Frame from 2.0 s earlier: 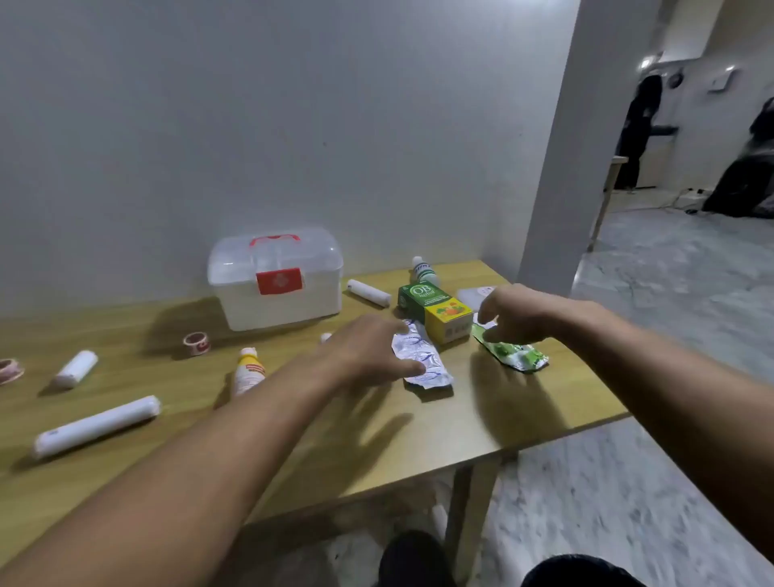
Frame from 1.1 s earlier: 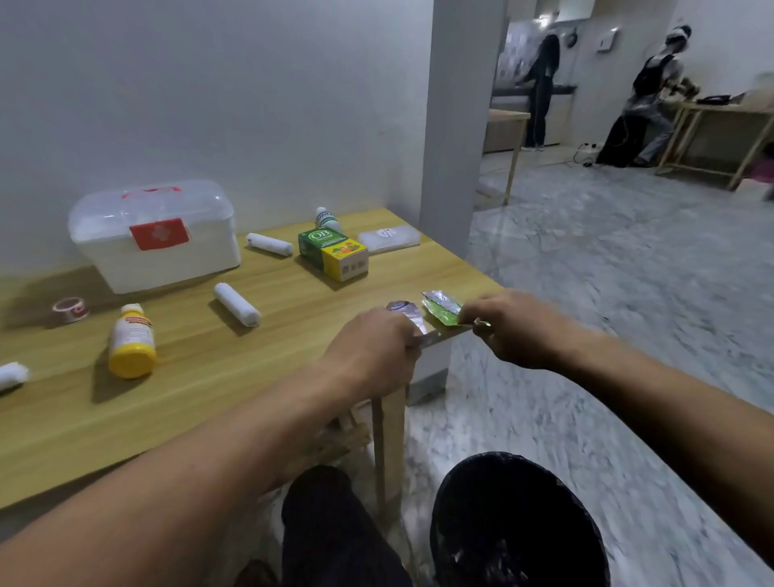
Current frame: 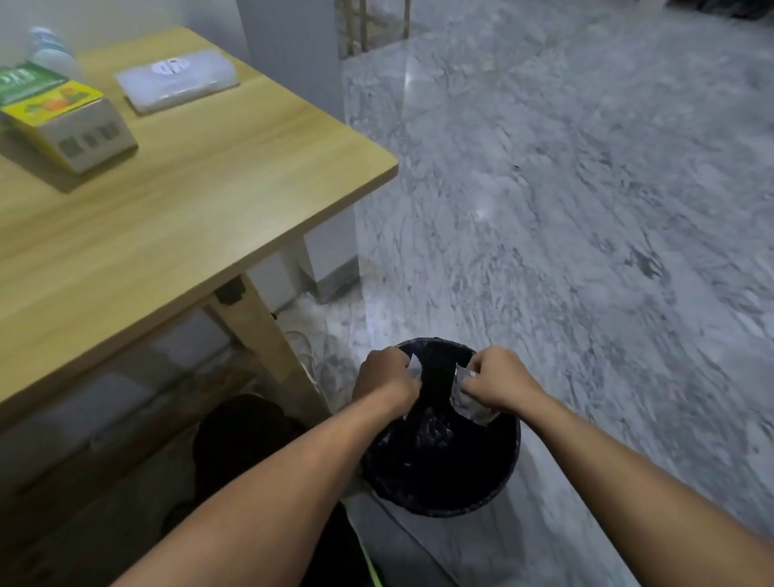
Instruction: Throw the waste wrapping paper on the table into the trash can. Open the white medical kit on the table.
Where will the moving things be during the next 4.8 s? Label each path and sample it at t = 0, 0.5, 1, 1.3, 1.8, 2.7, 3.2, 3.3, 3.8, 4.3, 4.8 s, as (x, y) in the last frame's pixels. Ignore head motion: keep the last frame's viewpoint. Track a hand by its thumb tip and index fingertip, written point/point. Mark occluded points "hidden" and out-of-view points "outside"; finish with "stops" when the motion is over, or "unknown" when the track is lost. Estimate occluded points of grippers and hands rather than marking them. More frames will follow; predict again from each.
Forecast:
white printed wrapper: (414, 368) (399, 461) (399, 461) hidden hidden hidden hidden hidden hidden hidden hidden
green and silver wrapper: (469, 397) (434, 459) (434, 459) hidden hidden hidden hidden hidden hidden hidden hidden
left hand: (408, 369)/(403, 382) (433, 347)/(404, 331) (319, 231)/(290, 204) outside outside outside outside outside outside outside outside
right hand: (473, 380)/(473, 388) (451, 314)/(460, 314) (346, 138)/(349, 103) outside outside outside outside outside outside outside unknown

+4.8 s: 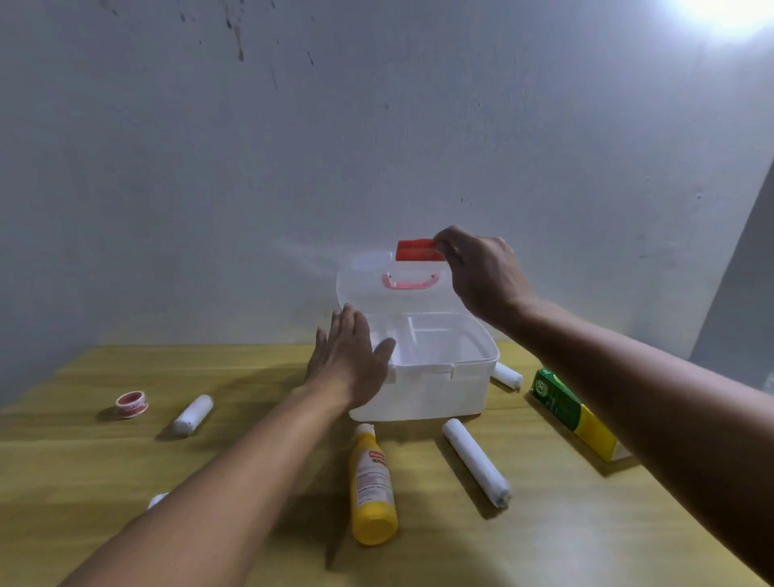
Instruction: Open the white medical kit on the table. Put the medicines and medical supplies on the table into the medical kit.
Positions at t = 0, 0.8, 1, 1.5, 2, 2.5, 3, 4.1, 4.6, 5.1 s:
green and yellow medicine box: (578, 415) (578, 415) (578, 415) (619, 377) (459, 340) (430, 352) hidden (446, 355) stops
flat white plastic pack: (664, 398) (664, 398) (664, 398) (664, 398) (664, 398) (664, 398) (664, 398) (451, 330) (424, 347) hidden
left hand: (388, 333)/(359, 310) (415, 353)/(365, 316) (432, 342)/(393, 304) (454, 332)/(435, 330) (404, 338)/(384, 322) (405, 338)/(399, 318) (502, 343)/(488, 337) (389, 337)/(380, 343) (394, 340)/(388, 339) (428, 328)/(415, 332)
right hand: (439, 241)/(434, 240) (461, 271)/(454, 239) (538, 360)/(559, 352) (601, 396)/(614, 376) (459, 333)/(455, 320) (436, 362)/(429, 351) (630, 363)/(599, 360) (471, 338)/(472, 313) (422, 361)/(426, 336) (514, 316)/(509, 315)

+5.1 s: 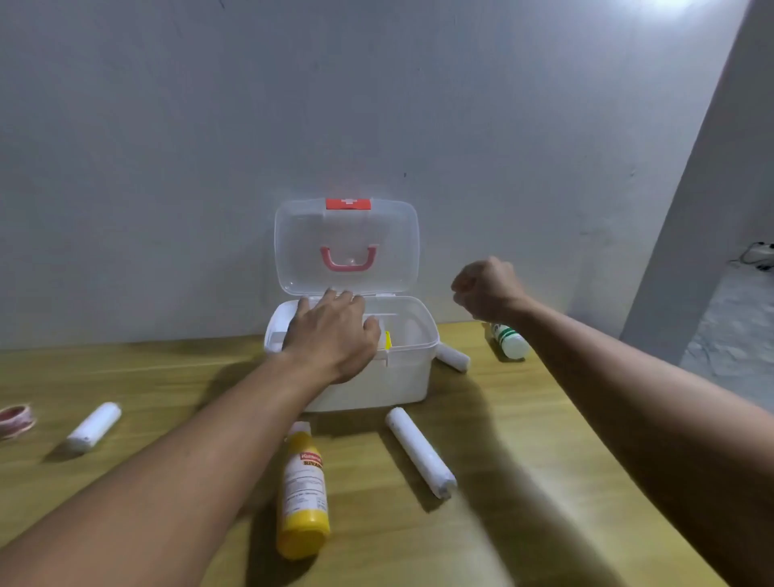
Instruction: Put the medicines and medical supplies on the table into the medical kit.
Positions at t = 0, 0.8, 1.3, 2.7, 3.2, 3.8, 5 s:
white bottle with green label: (509, 340) (529, 370) (409, 287) (371, 331) stops
yellow bottle: (302, 493) (302, 493) (302, 493) (302, 493) (393, 459) (407, 315) (403, 322)
short white gauze roll: (452, 357) (452, 357) (452, 357) (452, 357) (452, 357) (452, 357) (457, 416)
left hand: (368, 313)/(356, 318) (387, 317)/(377, 328) (328, 322)/(318, 343) (303, 326)/(288, 352) (321, 322)/(310, 343) (336, 332)/(333, 348) (343, 331)/(339, 323)
right hand: (459, 296)/(455, 295) (509, 370)/(506, 336) (400, 277)/(413, 231) (283, 487)/(327, 473) (368, 455)/(384, 440) (401, 330)/(390, 280) (458, 433)/(472, 417)

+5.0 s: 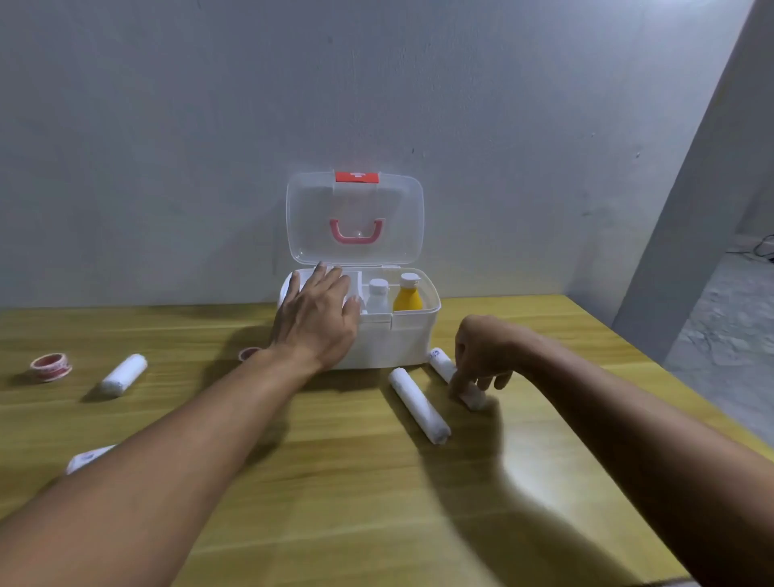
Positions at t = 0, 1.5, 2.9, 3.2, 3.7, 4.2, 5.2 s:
long white gauze roll: (418, 404) (410, 289) (402, 303) stops
short white gauze roll: (455, 376) (421, 291) (420, 302) stops
long white gauze roll: (91, 460) (91, 460) (124, 395) (155, 351) (316, 296) (354, 295) (344, 290)
short white gauze roll: (123, 374) (123, 374) (123, 374) (153, 336) hidden hidden (302, 303)
red and white tape roll: (249, 356) (249, 356) (249, 356) (249, 356) (249, 356) (239, 357) (218, 360)
left hand: (351, 295)/(347, 289) (344, 339)/(352, 305) (152, 392)/(155, 384) (174, 358)/(176, 349) (324, 300)/(315, 303) (346, 248)/(323, 270) (218, 361)/(230, 354)
right hand: (455, 391)/(469, 379) (392, 289)/(411, 275) (326, 368)/(319, 313) (346, 363)/(339, 312) (380, 373)/(367, 322) (381, 370)/(366, 325) (328, 373)/(335, 309)

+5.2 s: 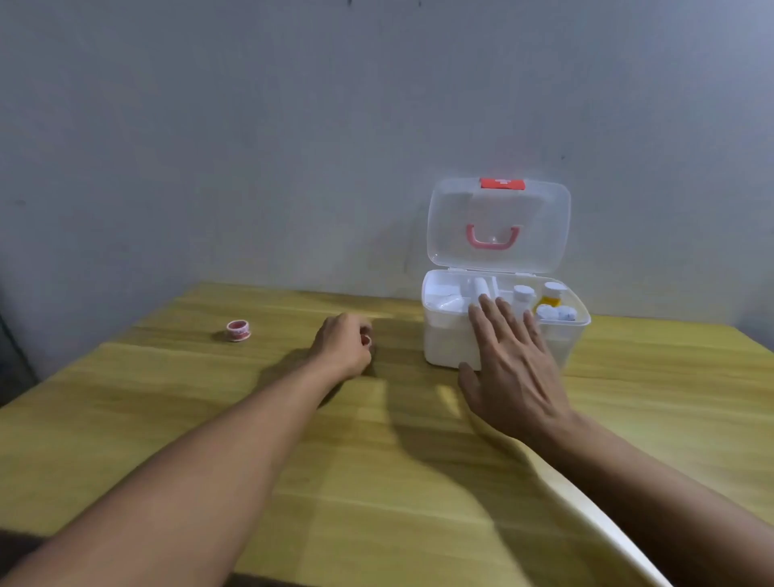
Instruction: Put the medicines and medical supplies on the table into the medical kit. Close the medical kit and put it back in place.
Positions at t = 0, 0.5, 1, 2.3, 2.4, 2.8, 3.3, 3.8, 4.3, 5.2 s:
white medical kit with red latch: (501, 312) (501, 312) (501, 312) (501, 312) (501, 310) (500, 312) (502, 310) (503, 315) (503, 318) (495, 295)
red and white tape roll: (365, 343) hidden hidden hidden hidden (464, 286) hidden hidden hidden hidden
red and white tape roll: (238, 329) (256, 334) (390, 272) (472, 254) (481, 252) (481, 252) (481, 252) hidden hidden hidden
left hand: (363, 344)/(372, 339) (266, 333)/(259, 332) (404, 275)/(398, 269) (487, 286)/(458, 285) (487, 288)/(459, 280) (461, 257)/(428, 230) (469, 277)/(432, 254) (484, 258)/(454, 233) (492, 332)/(470, 267) (471, 313)/(461, 248)
right hand: (468, 370)/(479, 310) (460, 383)/(471, 309) (497, 385)/(508, 311) (520, 224)/(525, 187) (516, 207)/(518, 171) (526, 196)/(525, 187) (523, 179)/(522, 171) (517, 342)/(526, 284) (524, 338)/(541, 266) (521, 313)/(528, 250)

